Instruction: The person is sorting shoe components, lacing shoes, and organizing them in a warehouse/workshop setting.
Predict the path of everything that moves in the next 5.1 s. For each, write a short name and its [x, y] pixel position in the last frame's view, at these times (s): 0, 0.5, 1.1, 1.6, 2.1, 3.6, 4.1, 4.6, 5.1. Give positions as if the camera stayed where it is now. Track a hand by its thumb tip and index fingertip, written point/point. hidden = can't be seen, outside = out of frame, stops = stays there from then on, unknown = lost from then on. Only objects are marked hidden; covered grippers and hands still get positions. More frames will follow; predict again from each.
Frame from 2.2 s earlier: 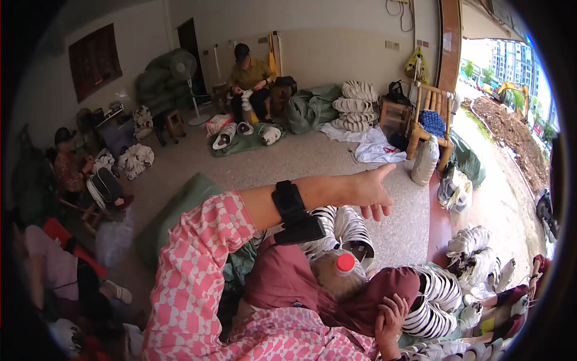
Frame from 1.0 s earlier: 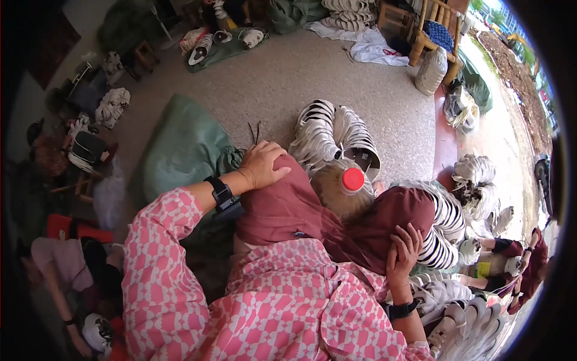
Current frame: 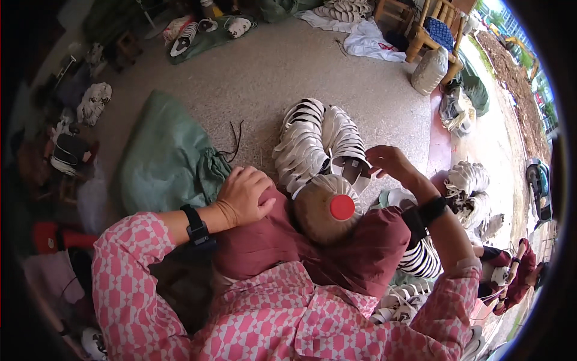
bundle of laced white shoe uppers: [321, 143] [326, 151] [343, 148] [455, 183] [444, 222] [440, 230] [437, 231] [443, 232] [436, 234]
left hand: [268, 202]/[267, 188] [252, 215]/[256, 198] [243, 211]/[249, 194] [256, 202]/[263, 187] [249, 196]/[253, 185] [255, 193]/[259, 185] [258, 185]/[262, 180] [261, 186]/[265, 180] [250, 187]/[254, 180]
right hand: [370, 160]/[365, 156] [325, 177]/[322, 169] [344, 138]/[346, 140] [478, 177]/[473, 184] [433, 235]/[445, 237] [445, 232]/[443, 231] [423, 233]/[427, 226] [434, 242]/[443, 235] [424, 248]/[425, 248]

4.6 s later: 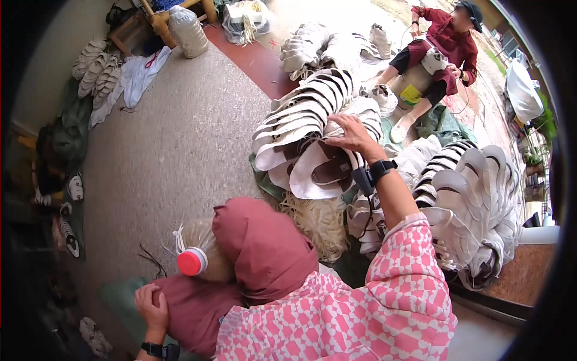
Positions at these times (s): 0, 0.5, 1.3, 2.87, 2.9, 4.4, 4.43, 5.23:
bundle of laced white shoe uppers: [320, 125] [319, 131] [319, 130] [266, 166] stops
green woven sack: [122, 302] [122, 302] [122, 302] [122, 302] [122, 302] [152, 359] outside [155, 352]
left hand: [160, 297]/[157, 292] [161, 301]/[156, 297] [161, 302]/[157, 298] [202, 334]/[217, 320] [206, 333]/[220, 320] outside outside/[181, 360] [205, 350]/[207, 350]
right hand: [328, 139]/[330, 121] [330, 151]/[332, 147] [328, 149]/[332, 143] [261, 251]/[249, 243] [262, 248]/[250, 241] [265, 241]/[256, 226] stops

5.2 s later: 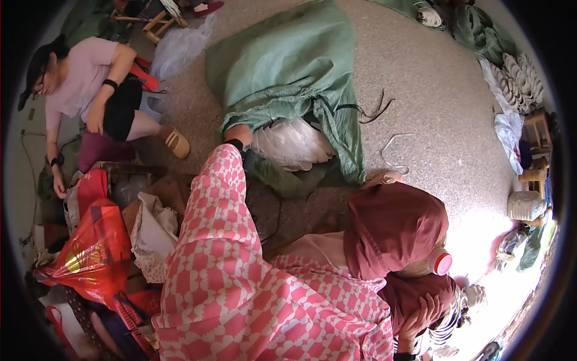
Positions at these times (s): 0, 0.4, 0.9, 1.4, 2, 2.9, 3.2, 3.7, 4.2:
green woven sack: [287, 81] [292, 75] [292, 75] [292, 75] [313, 83] [321, 71] [335, 81] stops
tied bundle of white shoe uppers: [290, 144] [290, 144] [319, 158] [352, 154] [363, 167] [363, 167] [376, 164] [378, 164] [371, 161]
left hand: [253, 133]/[249, 131] [310, 136]/[314, 126] [303, 159]/[300, 159] [333, 141]/[321, 131] [322, 156]/[330, 140] [347, 101]/[338, 101] [395, 149]/[394, 142] [390, 159]/[385, 151] [381, 163]/[380, 157]
right hand: [419, 312]/[424, 301] [418, 312]/[423, 301] [417, 312]/[421, 301] [415, 309]/[419, 300] [414, 312]/[419, 302] [415, 312]/[418, 303] [412, 315]/[416, 304] [411, 316]/[414, 306] [409, 317]/[412, 307]

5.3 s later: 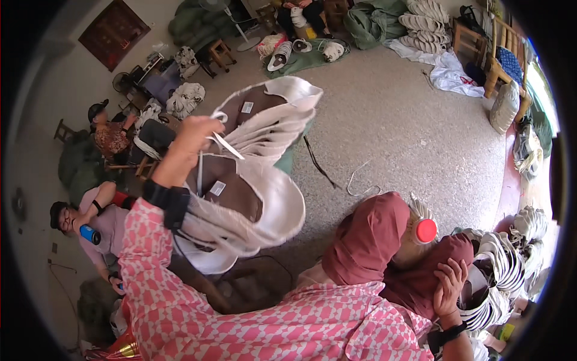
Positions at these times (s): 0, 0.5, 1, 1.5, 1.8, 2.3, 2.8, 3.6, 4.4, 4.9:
tied bundle of white shoe uppers: [248, 167] [291, 90] [351, 137] [351, 169] stops
left hand: [221, 125]/[219, 128] [254, 32]/[247, 39] [343, 137]/[344, 121] [308, 266]/[311, 261] [305, 276]/[309, 271] [340, 224]/[340, 202] [394, 208]/[395, 204] [321, 278]/[321, 262] [285, 271]/[275, 276] [338, 208]/[340, 203]
right hand: [442, 284]/[439, 275] [442, 282]/[439, 275] [443, 285]/[439, 276] [442, 287]/[440, 278] [441, 286]/[438, 276] [439, 288]/[438, 278] [438, 289]/[436, 278] [415, 307]/[422, 295] [406, 355]/[403, 357] [463, 285]/[466, 280]

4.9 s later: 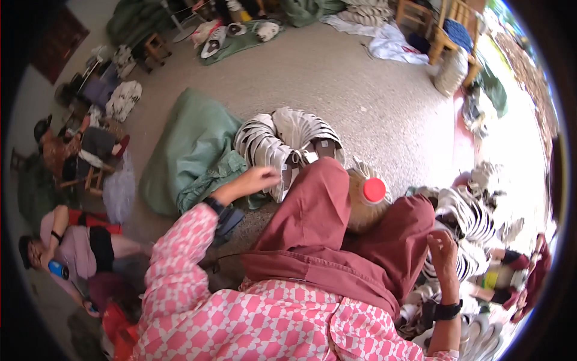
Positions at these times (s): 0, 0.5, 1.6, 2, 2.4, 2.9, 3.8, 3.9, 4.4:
tied bundle of white shoe uppers: [288, 143] [288, 143] [284, 133] [238, 77] [255, 127] [265, 149] [263, 156] [263, 155] [254, 160]
left hand: [279, 182]/[281, 177] [304, 185]/[305, 190] [282, 128]/[282, 132] [242, 62]/[242, 64] [273, 137]/[270, 138] [274, 167]/[276, 167] [270, 171]/[268, 180] [271, 173]/[269, 182] [277, 170]/[280, 173]
right hand: [429, 241]/[431, 236] [357, 178]/[365, 182] [366, 182]/[368, 183] [368, 182]/[369, 183] [367, 181]/[368, 183] [369, 181]/[369, 183] [368, 178]/[369, 181] stops

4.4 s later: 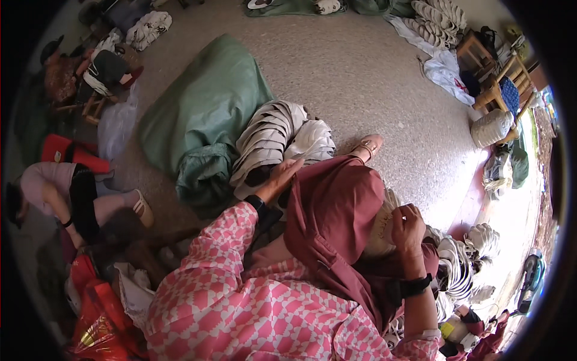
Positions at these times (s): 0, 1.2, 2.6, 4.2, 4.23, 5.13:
tied bundle of white shoe uppers: [282, 144] [280, 149] [280, 156] [279, 146] [281, 146] [284, 149]
left hand: [302, 163]/[302, 164] [304, 196]/[310, 196] [235, 195]/[233, 193] [290, 183]/[295, 164] [291, 188]/[296, 167] [286, 189]/[294, 169]

